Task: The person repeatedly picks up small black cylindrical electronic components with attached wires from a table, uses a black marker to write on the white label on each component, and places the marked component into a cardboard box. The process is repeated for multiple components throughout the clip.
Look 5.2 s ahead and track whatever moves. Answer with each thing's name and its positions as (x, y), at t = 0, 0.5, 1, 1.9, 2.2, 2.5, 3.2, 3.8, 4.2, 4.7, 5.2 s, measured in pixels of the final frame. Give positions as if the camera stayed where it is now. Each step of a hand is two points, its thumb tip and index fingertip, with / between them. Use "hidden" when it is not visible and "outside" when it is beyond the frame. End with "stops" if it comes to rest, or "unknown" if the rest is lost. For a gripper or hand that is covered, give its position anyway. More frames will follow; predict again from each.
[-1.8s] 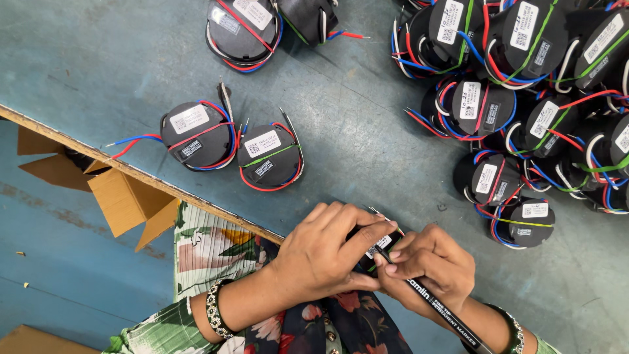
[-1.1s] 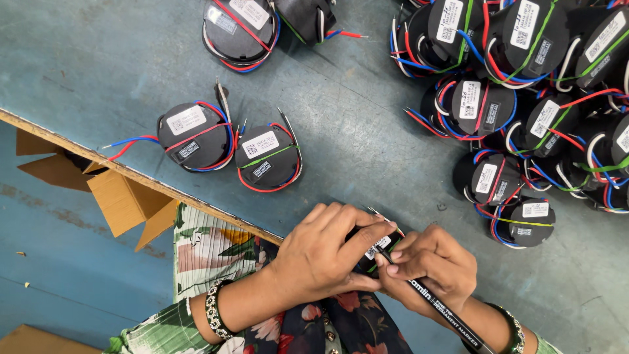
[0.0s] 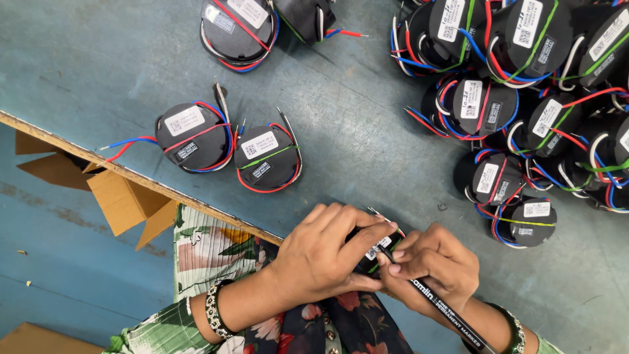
black permanent marker: (444, 309) (446, 306) (446, 305) (521, 308) (517, 284) (500, 270) (480, 274) (488, 274) (541, 297) (563, 307) (574, 311)
round black wired component with green band: (372, 246) (373, 245) (374, 245) (376, 223) (362, 221) (362, 221) (362, 221) (362, 221) (362, 221) (378, 224) (435, 137)
left hand: (384, 289)/(391, 226) (383, 286)/(390, 223) (382, 288)/(392, 225) (379, 265)/(360, 225) (333, 285)/(313, 275) (294, 194)/(296, 173) (286, 114)/(285, 94) (279, 155)/(278, 140) (320, 292)/(328, 265) (371, 229)/(402, 197) (407, 129)/(461, 104)
right hand: (379, 255)/(403, 269) (382, 253)/(405, 266) (383, 254)/(406, 267) (432, 233)/(455, 247) (425, 247)/(451, 249) (420, 283)/(444, 272) (400, 288)/(423, 278) (399, 279)/(424, 269) (441, 283)/(467, 275) (445, 289)/(478, 285) (447, 291)/(483, 287)

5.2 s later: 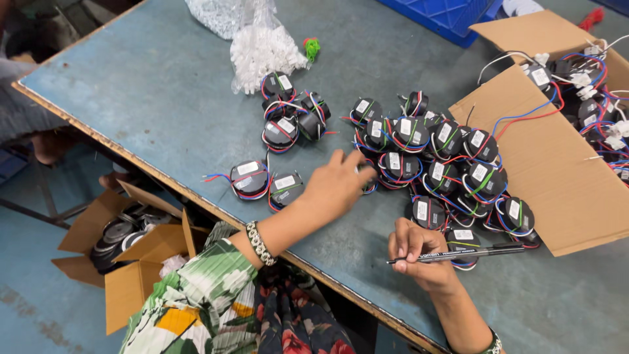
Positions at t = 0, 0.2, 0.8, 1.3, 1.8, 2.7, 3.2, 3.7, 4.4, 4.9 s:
black permanent marker: (457, 255) (460, 252) (464, 251) (469, 251) (477, 258) (467, 270) (462, 294) (422, 317) (407, 315) (408, 316)
round black wired component with green band: (364, 177) (365, 162) (355, 166) stops
round black wired component with green band: (311, 126) (311, 126) (322, 120) (352, 187) (347, 228) (361, 271) (370, 277) (361, 269) stops
left hand: (358, 190)/(374, 172) (360, 177)/(373, 152) (342, 158)/(343, 126) (348, 223)/(369, 177) (359, 252)/(365, 209) (370, 303)/(369, 249) (369, 300)/(376, 254) (361, 298)/(365, 249) (359, 299)/(365, 254) (360, 298)/(366, 255)
right hand: (398, 269)/(416, 262) (399, 267)/(416, 260) (402, 262)/(419, 256) (411, 258)/(428, 253) (417, 265)/(434, 261) (404, 268)/(421, 266) (392, 262)/(408, 268) (365, 289)/(380, 292) (360, 294)/(376, 296) (361, 295)/(376, 297)

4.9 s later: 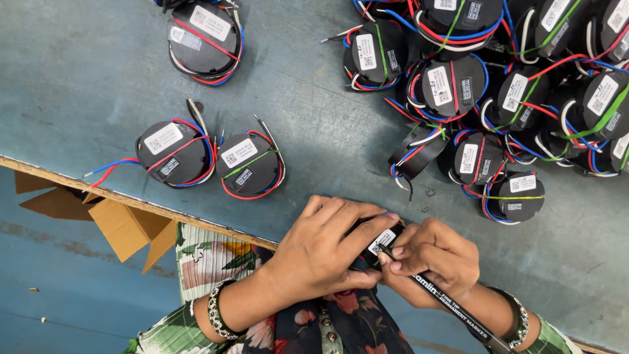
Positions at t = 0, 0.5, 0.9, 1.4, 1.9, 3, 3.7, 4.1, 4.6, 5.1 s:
black permanent marker: (447, 303) (448, 304) (455, 303) (455, 303) (464, 305) (458, 305) (457, 303) (457, 303) (465, 302) (465, 304)

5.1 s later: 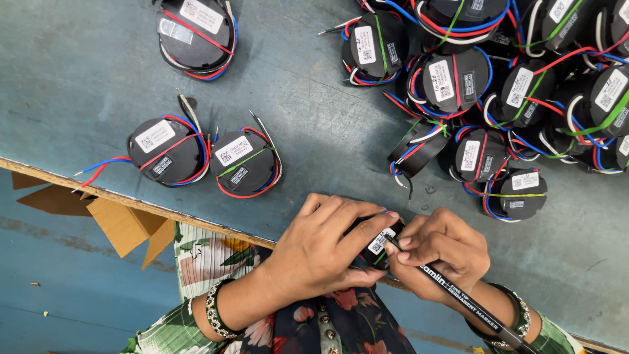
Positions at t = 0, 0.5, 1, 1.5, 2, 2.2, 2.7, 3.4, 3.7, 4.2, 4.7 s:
black permanent marker: (465, 299) (473, 298) (534, 288) (521, 296) (550, 310) (548, 295) (501, 321) (445, 301) stops
round black wired component with green band: (377, 241) (379, 240) (352, 209) outside outside stops
round black wired component with green band: (418, 148) (418, 148) (418, 148) (418, 148) (384, 190) (388, 223) (376, 235) (372, 242) stops
left hand: (380, 274)/(392, 217) (379, 274)/(392, 216) (352, 245)/(349, 172) outside (372, 231)/(399, 226) (354, 297)/(370, 264) (370, 281)/(392, 224) (367, 284)/(383, 220) stops
right hand: (388, 246)/(411, 257) (394, 248)/(419, 260) (439, 213)/(462, 226) (419, 227)/(445, 240) (449, 237)/(477, 253) (436, 235)/(466, 247) (384, 260)/(410, 270) (375, 256)/(397, 264) stops

